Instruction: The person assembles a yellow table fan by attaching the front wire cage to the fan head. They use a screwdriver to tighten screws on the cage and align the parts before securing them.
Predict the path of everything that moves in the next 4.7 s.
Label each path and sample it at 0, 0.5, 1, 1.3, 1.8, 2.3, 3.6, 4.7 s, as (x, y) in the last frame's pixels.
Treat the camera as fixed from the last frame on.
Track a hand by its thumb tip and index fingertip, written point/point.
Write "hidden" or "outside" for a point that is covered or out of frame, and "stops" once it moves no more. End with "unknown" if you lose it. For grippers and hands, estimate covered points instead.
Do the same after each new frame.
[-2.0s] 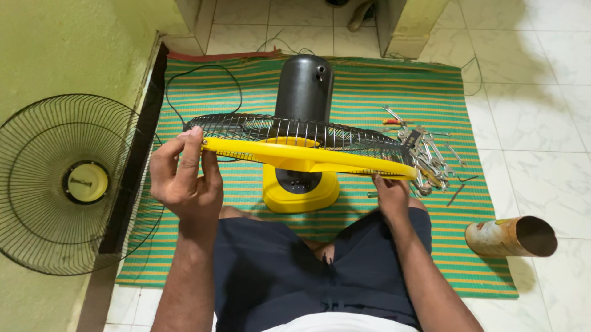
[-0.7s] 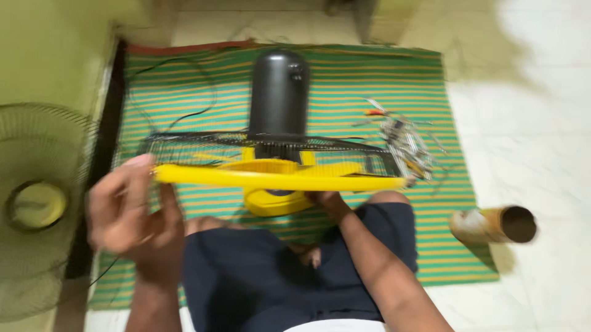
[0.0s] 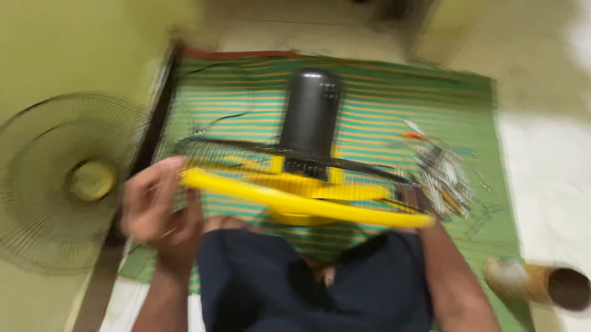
yellow fan cage rim: (305, 204) (282, 215) (249, 214) (238, 211) (220, 209) (216, 209) (212, 210) (202, 202)
black-handled screwdriver: hidden hidden (493, 136) (279, 196) (206, 197) (209, 196) (201, 201) (249, 175)
left hand: (187, 177)/(175, 154) (180, 188)/(160, 171) (176, 192)/(150, 179) (180, 195)/(154, 178) (185, 198)/(159, 183) (183, 197)/(157, 182) (184, 198)/(159, 180) (189, 199)/(160, 179)
right hand: (394, 186)/(395, 175) (435, 180)/(442, 169) (465, 198)/(486, 178) (313, 208)/(299, 189) (251, 208)/(209, 195) (263, 213)/(211, 198) (253, 227)/(195, 205) (268, 186)/(257, 156)

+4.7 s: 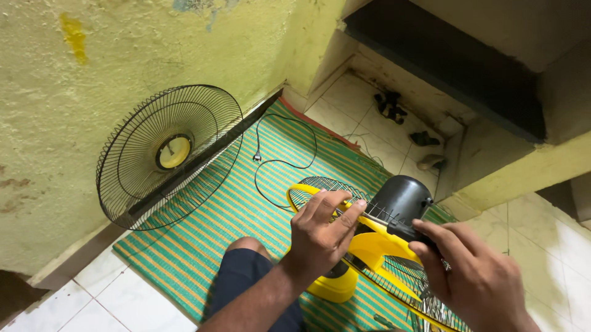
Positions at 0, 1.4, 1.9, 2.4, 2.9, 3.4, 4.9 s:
black-handled screwdriver: (403, 231) (406, 240) (406, 236) (403, 238) (402, 241) (397, 238) (329, 305)
right hand: (417, 246)/(420, 222) (399, 256)/(402, 227) (416, 249)/(414, 231) (418, 239)/(418, 227) (398, 261)/(415, 229) (390, 248)/(400, 224) (386, 252)/(397, 232)

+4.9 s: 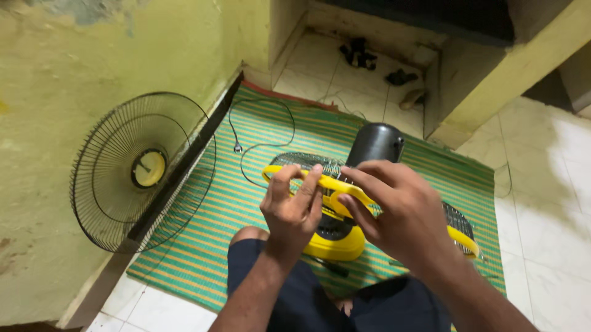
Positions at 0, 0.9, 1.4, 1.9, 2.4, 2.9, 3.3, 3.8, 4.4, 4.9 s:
yellow fan cage rim: (346, 189) (324, 178) (322, 177) (321, 178) (322, 177) stops
left hand: (319, 186)/(318, 167) (306, 181)/(296, 169) (307, 178)/(293, 160) (306, 179)/(298, 159) (306, 178)/(299, 155) (305, 177)/(301, 153) (305, 177)/(299, 153) (304, 177)/(298, 156) (306, 176)/(302, 157) (308, 175)/(303, 155)
right hand: (346, 201)/(349, 179) (328, 188)/(316, 164) (332, 191)/(316, 169) (332, 190)/(318, 170) (331, 187)/(319, 169) (331, 187)/(323, 167) (331, 187)/(323, 168) (329, 187)/(322, 169) stops

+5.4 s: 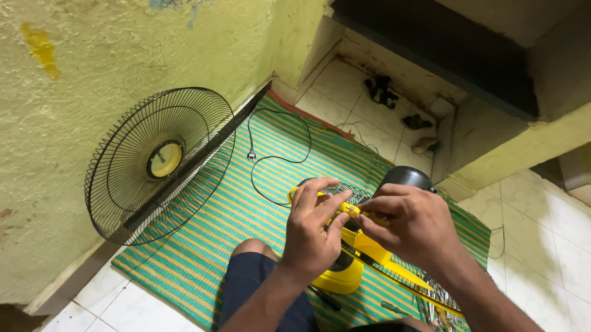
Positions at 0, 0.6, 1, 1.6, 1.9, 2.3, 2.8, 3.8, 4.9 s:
left hand: (344, 214)/(350, 193) (347, 209)/(352, 200) (344, 210)/(347, 208) (346, 207)/(347, 204) (347, 208)/(349, 204) (341, 208)/(345, 211) (343, 210)/(348, 209) (345, 210)/(348, 208) (339, 211)/(349, 200)

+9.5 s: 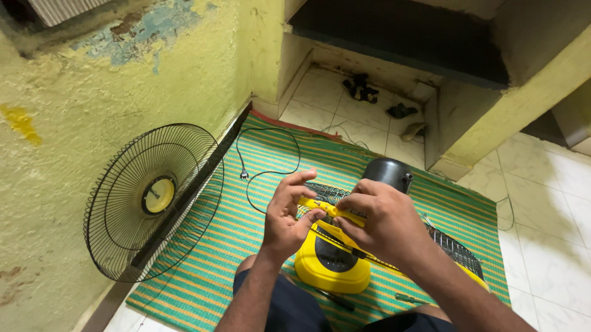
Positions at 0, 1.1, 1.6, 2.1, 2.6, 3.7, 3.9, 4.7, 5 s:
yellow fan cage rim: (334, 211) (334, 210) (335, 210) (336, 211) (343, 214) (397, 233) (397, 233) (400, 238) (402, 241)
black-handled screwdriver: (337, 300) (337, 300) (337, 300) (337, 300) (337, 300) (337, 300) (337, 300) (351, 295) (427, 324)
left hand: (325, 214)/(314, 196) (324, 215)/(315, 193) (324, 213)/(320, 198) (329, 212)/(319, 209) (332, 219)/(335, 202) (333, 201)/(331, 194) (337, 202)/(333, 194) (328, 212)/(329, 198) (328, 215)/(328, 200)
right hand: (339, 224)/(342, 210) (341, 224)/(342, 210) (340, 223)/(342, 209) (340, 224)/(343, 210) (337, 223)/(339, 209) (397, 269)/(389, 264) (382, 271)/(383, 265) (356, 304)/(356, 295) outside/(450, 314)

